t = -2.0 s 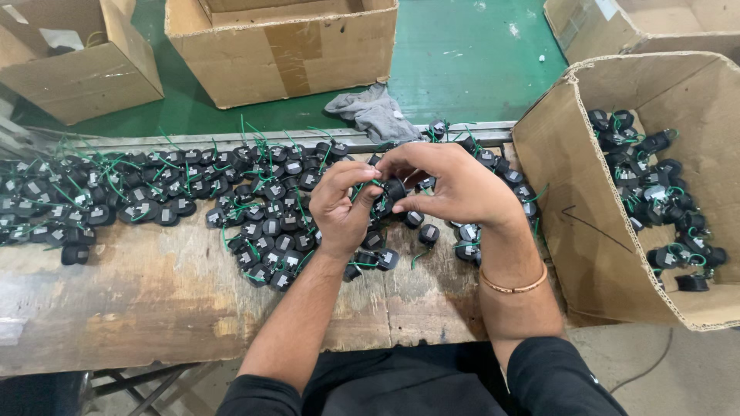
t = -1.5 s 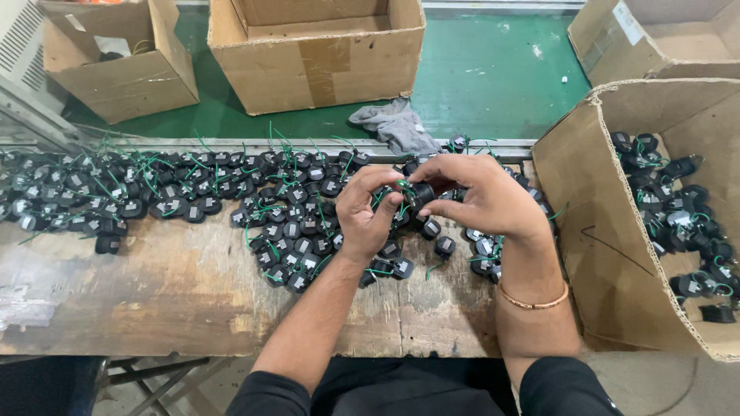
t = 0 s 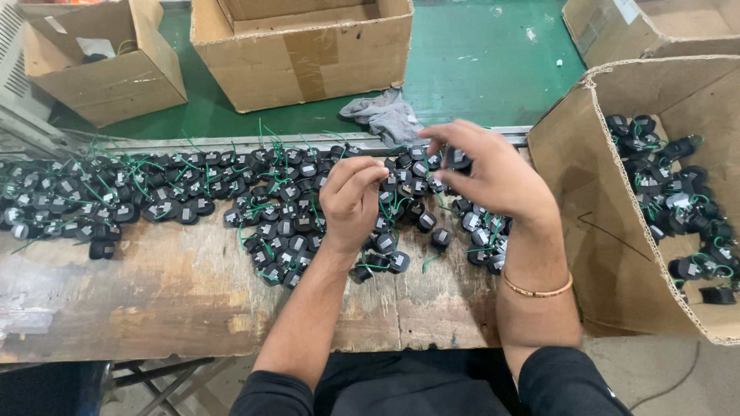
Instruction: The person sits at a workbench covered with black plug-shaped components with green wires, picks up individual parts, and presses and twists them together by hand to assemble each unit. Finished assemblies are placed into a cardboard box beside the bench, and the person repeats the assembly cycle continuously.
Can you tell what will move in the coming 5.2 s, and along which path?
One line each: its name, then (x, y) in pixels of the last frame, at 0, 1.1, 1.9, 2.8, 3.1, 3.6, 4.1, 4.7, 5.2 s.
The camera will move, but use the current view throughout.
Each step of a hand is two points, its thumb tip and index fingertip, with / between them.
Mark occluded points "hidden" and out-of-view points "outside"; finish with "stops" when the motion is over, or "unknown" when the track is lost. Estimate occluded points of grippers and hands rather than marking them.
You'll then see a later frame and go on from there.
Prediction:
black plug with green wire: (387, 187) (393, 177) (520, 104) (510, 120) (497, 126) (411, 183) hidden hidden hidden
black plug with green wire: hidden hidden hidden hidden (422, 192) (394, 193) (400, 193) (400, 182) (402, 181)
left hand: (378, 172)/(382, 169) (381, 170)/(367, 159) (409, 215)/(397, 202) (402, 198)/(413, 193) (407, 192)/(411, 182) (382, 174)/(383, 164) (382, 176)/(384, 166) (395, 178)/(386, 178) (391, 177)/(381, 168)
right hand: (437, 181)/(420, 135) (396, 195)/(389, 157) (497, 110)/(514, 70) (481, 118)/(480, 111) (463, 140)/(470, 107) (399, 218)/(382, 181) (405, 215)/(388, 185) (413, 197)/(394, 169) (411, 200)/(398, 166)

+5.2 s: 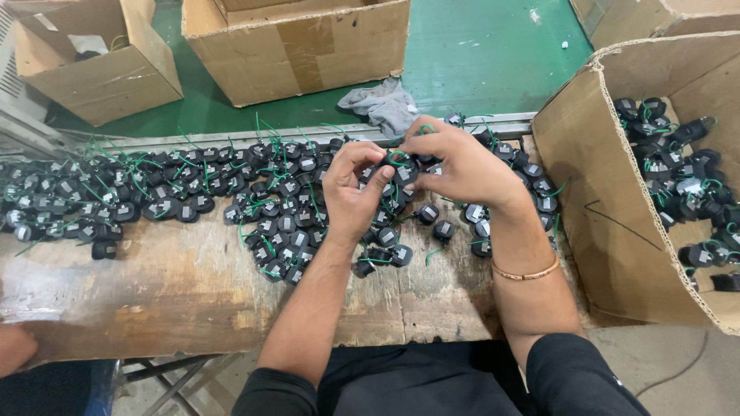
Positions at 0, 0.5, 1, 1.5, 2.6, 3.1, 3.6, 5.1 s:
black plug with green wire: hidden (521, 98) (494, 114) hidden hidden hidden (441, 141) hidden
black plug with green wire: hidden (545, 88) (520, 95) hidden hidden hidden hidden hidden
black plug with green wire: (404, 172) (582, 95) (549, 102) (418, 166) (427, 162) (432, 165) (483, 119) (397, 153)
black plug with green wire: hidden hidden (388, 159) (378, 174) (389, 168) (396, 173) (438, 114) (374, 153)
left hand: (392, 168)/(382, 160) (378, 179)/(371, 180) (385, 153)/(385, 144) (358, 160)/(361, 163) (389, 169)/(375, 165) (389, 169)/(378, 167) (392, 164)/(385, 162) (363, 161)/(345, 160)
right hand: (413, 191)/(399, 157) (555, 91)/(565, 84) (513, 101)/(522, 80) (395, 192)/(375, 153) (396, 185)/(391, 163) (405, 190)/(396, 165) (448, 131)/(449, 101) (380, 172)/(363, 153)

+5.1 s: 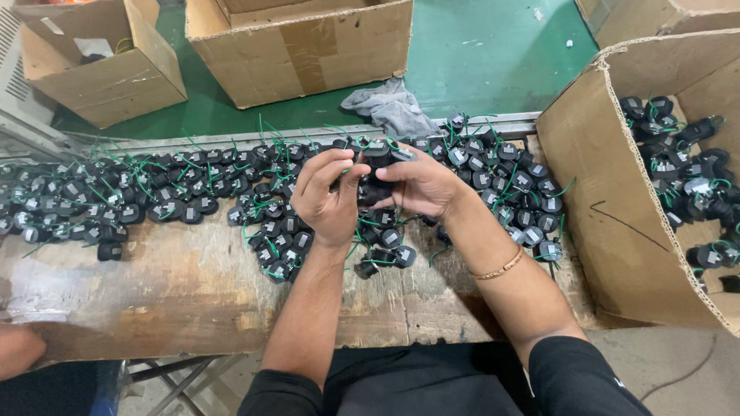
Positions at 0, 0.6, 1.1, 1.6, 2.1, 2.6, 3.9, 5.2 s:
black plug with green wire: (400, 154) (413, 150) (422, 144) (422, 153) (564, 67) hidden hidden hidden
black plug with green wire: (377, 154) (389, 145) (398, 139) (397, 146) (529, 67) hidden hidden hidden
black plug with green wire: (370, 191) (374, 173) (388, 166) (385, 176) hidden hidden hidden hidden
black plug with green wire: hidden hidden hidden hidden hidden hidden (410, 179) (552, 124)
left hand: (366, 162)/(348, 161) (361, 175)/(357, 161) (384, 168)/(374, 162) (376, 163)/(367, 160) (393, 167)/(382, 153) (413, 197)/(410, 182) (384, 167)/(387, 157) (380, 213)/(382, 206)
right hand: (383, 173)/(366, 154) (388, 171)/(377, 146) (396, 166)/(390, 134) (396, 175)/(388, 129) (546, 82)/(557, 55) outside/(737, 85) (413, 201)/(403, 183) (519, 141)/(554, 71)

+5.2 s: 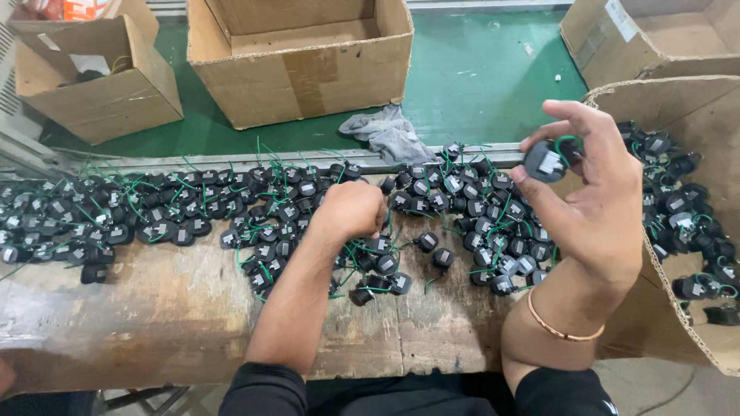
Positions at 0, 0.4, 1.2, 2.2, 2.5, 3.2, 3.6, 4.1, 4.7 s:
black plug with green wire: (546, 161) (475, 194) (444, 183) hidden hidden hidden hidden (480, 149) hidden
black plug with green wire: hidden (402, 210) (418, 184) (485, 155) (444, 172) (434, 176) (459, 162) (497, 139) hidden
black plug with green wire: hidden hidden hidden hidden (366, 198) (408, 182) (429, 175) (533, 152) (424, 207)
left hand: (374, 235)/(376, 228) (384, 208)/(393, 200) (407, 193)/(400, 184) (337, 212)/(339, 205) (343, 187)/(357, 179) (404, 181)/(391, 169) (372, 169)/(354, 164) (352, 191)/(350, 185) (378, 166)/(370, 155)
right hand: (514, 175)/(548, 112) (462, 207)/(438, 157) (413, 204)/(411, 169) (461, 164)/(449, 137) (417, 211)/(411, 151) (396, 204)/(402, 165) (403, 204)/(415, 162) (485, 148)/(507, 141) (385, 235)/(374, 190)

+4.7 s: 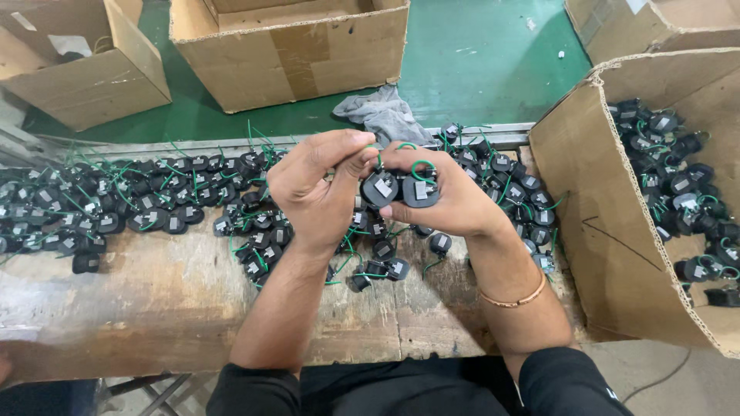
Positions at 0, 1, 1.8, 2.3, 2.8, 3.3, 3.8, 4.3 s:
black plug with green wire: (380, 188) (393, 174) hidden hidden hidden hidden hidden hidden
black plug with green wire: hidden hidden hidden (395, 216) (412, 190) (403, 190) (499, 155) (516, 144)
left hand: (373, 149)/(364, 137) (387, 161)/(377, 144) (374, 219)/(372, 191) (381, 211)/(387, 202) (384, 168)/(388, 159) (414, 180)/(382, 173) (409, 195)/(409, 178) (383, 165)/(395, 161)
right hand: (381, 220)/(370, 174) (394, 186)/(394, 149) outside (539, 159)/(590, 84) (403, 229)/(388, 168) (394, 214)/(402, 182) (456, 176)/(482, 133) (488, 148)/(486, 106)

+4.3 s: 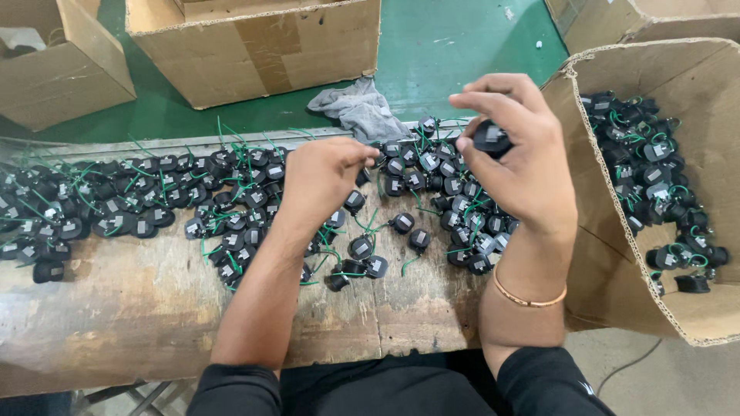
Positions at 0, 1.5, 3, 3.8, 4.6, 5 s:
black plug with green wire: (362, 174) (470, 110) (423, 155) hidden hidden hidden
black plug with green wire: hidden hidden (398, 162) (479, 120) (491, 123) (390, 188)
black plug with green wire: hidden hidden hidden hidden (357, 151) (356, 188)
left hand: (362, 160)/(374, 155) (370, 183)/(366, 158) (382, 163)/(388, 148) (384, 181)/(385, 139) (349, 140)/(358, 130) (355, 152)/(353, 151)
right hand: (464, 142)/(461, 100) (444, 127)/(456, 71) (390, 189)/(392, 156) (434, 140)/(462, 119) (441, 134)/(471, 114) (360, 221)/(353, 172)

